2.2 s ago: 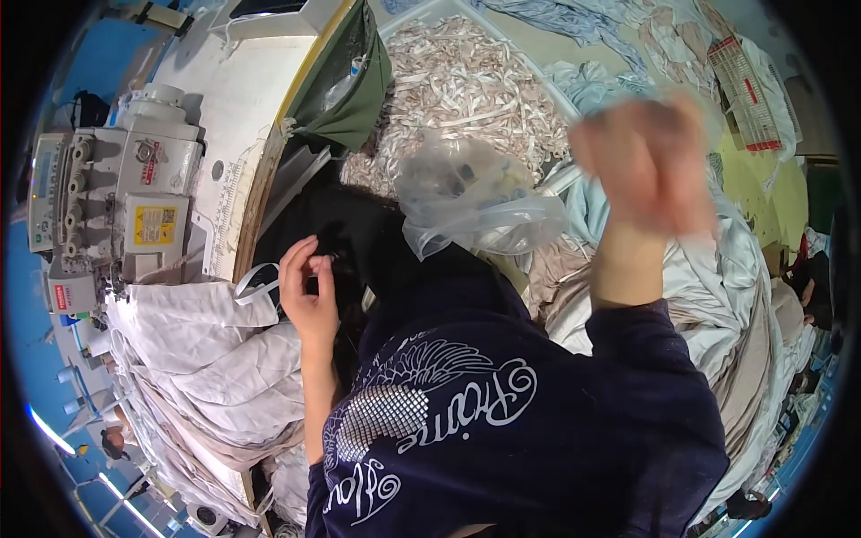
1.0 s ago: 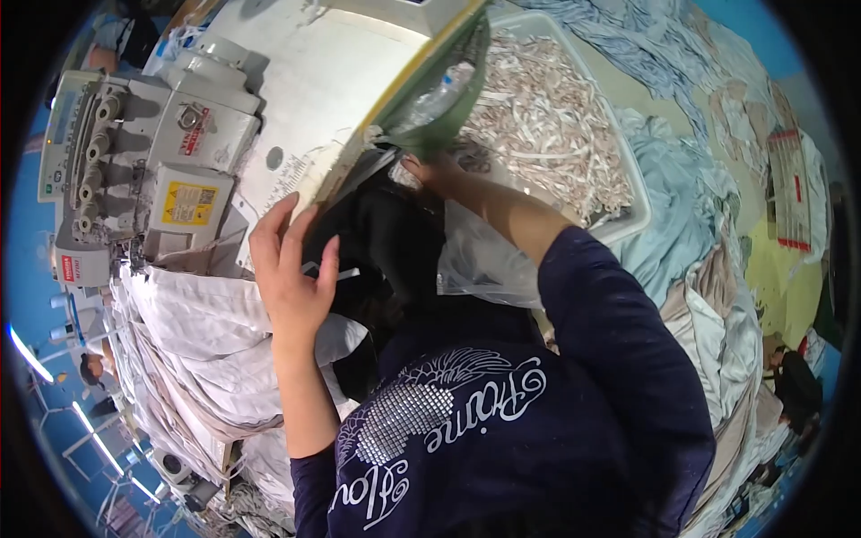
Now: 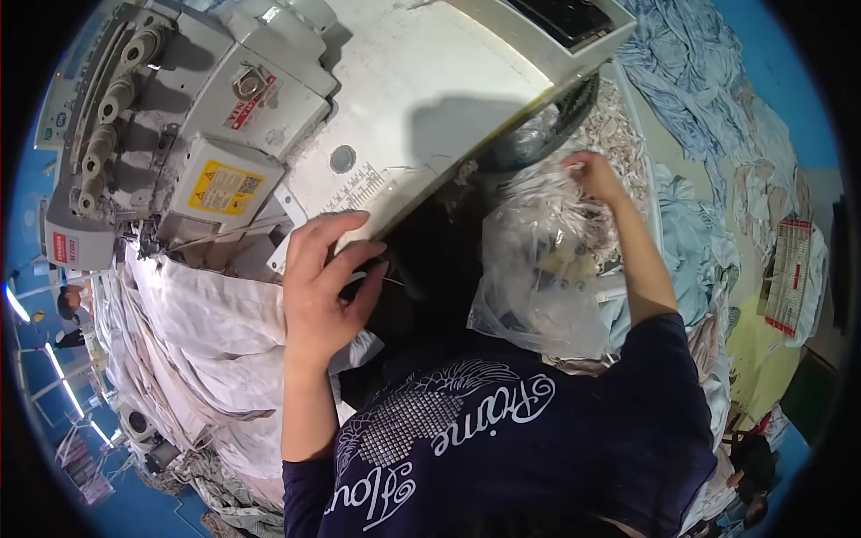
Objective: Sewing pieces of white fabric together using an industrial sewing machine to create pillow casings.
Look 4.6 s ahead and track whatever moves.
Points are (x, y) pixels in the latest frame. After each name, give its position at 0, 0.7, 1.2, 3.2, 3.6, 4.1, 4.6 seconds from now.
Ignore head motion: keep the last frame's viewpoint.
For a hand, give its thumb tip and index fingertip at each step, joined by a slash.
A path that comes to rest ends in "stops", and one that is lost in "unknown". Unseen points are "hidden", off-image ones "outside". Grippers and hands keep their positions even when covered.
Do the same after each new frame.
white fabric piece: (215, 330) (215, 330) (215, 330) (248, 306) (259, 300) (261, 314) (265, 300)
left hand: (374, 269)/(374, 250) (384, 265)/(383, 247) outside (161, 452)/(138, 446) (179, 347)/(168, 345) (183, 354)/(170, 352) (187, 357)/(174, 351)
right hand: (571, 176)/(566, 168) (605, 184)/(612, 174) (621, 193)/(627, 181) (316, 268)/(278, 227) (347, 259)/(284, 229) (354, 249)/(284, 245) (356, 252)/(285, 245)

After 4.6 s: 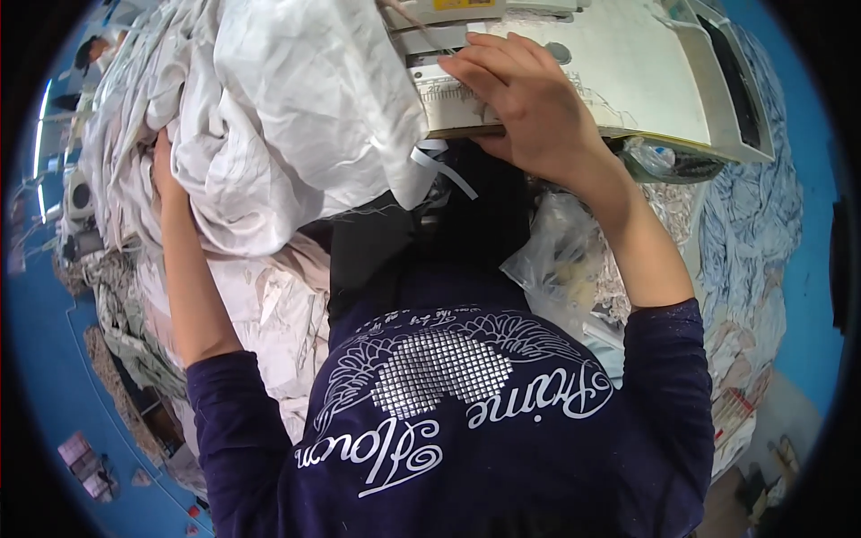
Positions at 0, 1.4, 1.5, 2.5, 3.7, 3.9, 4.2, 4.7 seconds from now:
white fabric piece: (289, 134) (367, 87) (363, 84) (359, 83) (319, 68) (338, 72) (337, 79) (338, 88)
left hand: (184, 134)/(173, 124) (180, 145)/(183, 125) (179, 146)/(182, 126) (183, 150)/(185, 131) (182, 106)/(184, 77) (244, 64)/(246, 47) (244, 76)/(248, 65) (230, 90)/(235, 80)
right hand: (490, 128)/(453, 65) (591, 262)/(599, 258) (619, 240)/(623, 239) (616, 235)/(589, 232) (638, 267)/(623, 255) (634, 264)/(623, 260) (613, 289)/(607, 278) (603, 266)/(610, 262)

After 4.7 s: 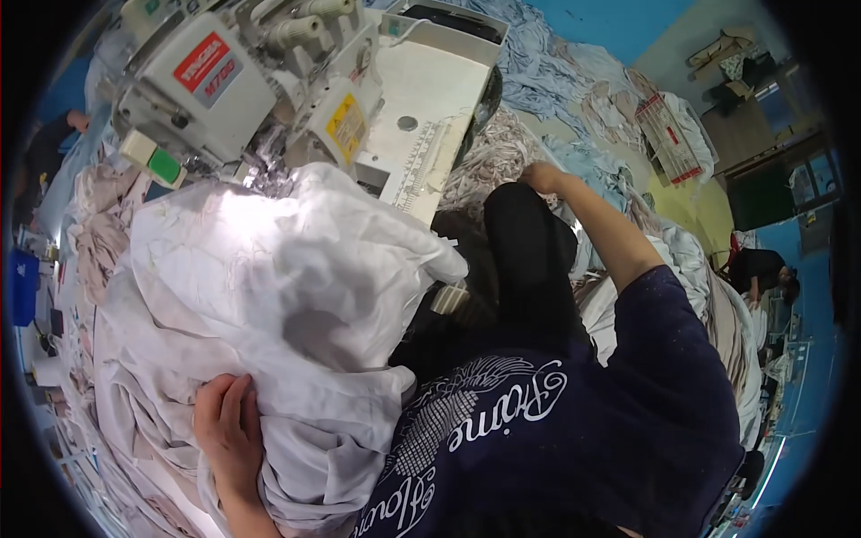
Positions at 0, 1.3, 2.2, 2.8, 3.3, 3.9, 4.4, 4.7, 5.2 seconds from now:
clear plastic bag of thread cones: hidden (535, 223) (547, 230) (623, 204) (662, 168) (666, 63) (687, 55) (698, 62) (690, 75)
white fabric piece: (282, 323) (312, 317) stops
pale pink thread cone: hidden hidden hidden hidden hidden (622, 100) (586, 162) (599, 155) (595, 111)
left hand: (246, 396)/(243, 383) (482, 160)/(493, 136) (453, 119)/(469, 82) (450, 123)/(463, 85) (455, 122)/(468, 86) (624, 153)/(604, 110) (589, 169)/(573, 156) (602, 165)/(582, 150) (598, 115)/(581, 94)
right hand: (520, 190)/(518, 185) (481, 281)/(484, 252) (522, 257)/(525, 264) (628, 243)/(625, 244) (667, 195)/(665, 196) (681, 99)/(687, 104) (699, 89)/(715, 95) (727, 90)/(746, 98) (732, 95)/(743, 106)

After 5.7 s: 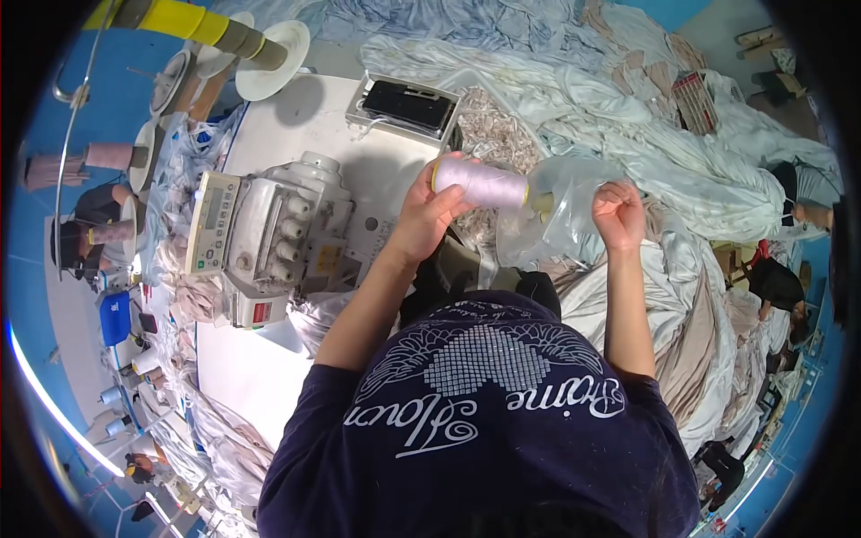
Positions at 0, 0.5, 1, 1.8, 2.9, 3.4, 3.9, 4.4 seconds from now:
clear plastic bag of thread cones: (558, 213) (527, 223) (534, 238) stops
pale pink thread cone: (480, 183) (484, 184) (478, 188) (477, 165) (481, 172) (467, 157) (442, 145) (448, 149)
left hand: (459, 188)/(459, 155) (470, 208)/(453, 157) (471, 227)/(455, 171) (463, 200)/(437, 147) (484, 214)/(439, 155) (431, 163)/(437, 153) (396, 149)/(441, 148) (399, 150)/(443, 153)
right hand: (627, 181)/(632, 196) (568, 170)/(560, 161) (512, 192)/(516, 174) (652, 185)/(657, 175) (665, 146)/(652, 140) (537, 195)/(526, 185) (726, 181)/(712, 183) (570, 178)/(606, 118)

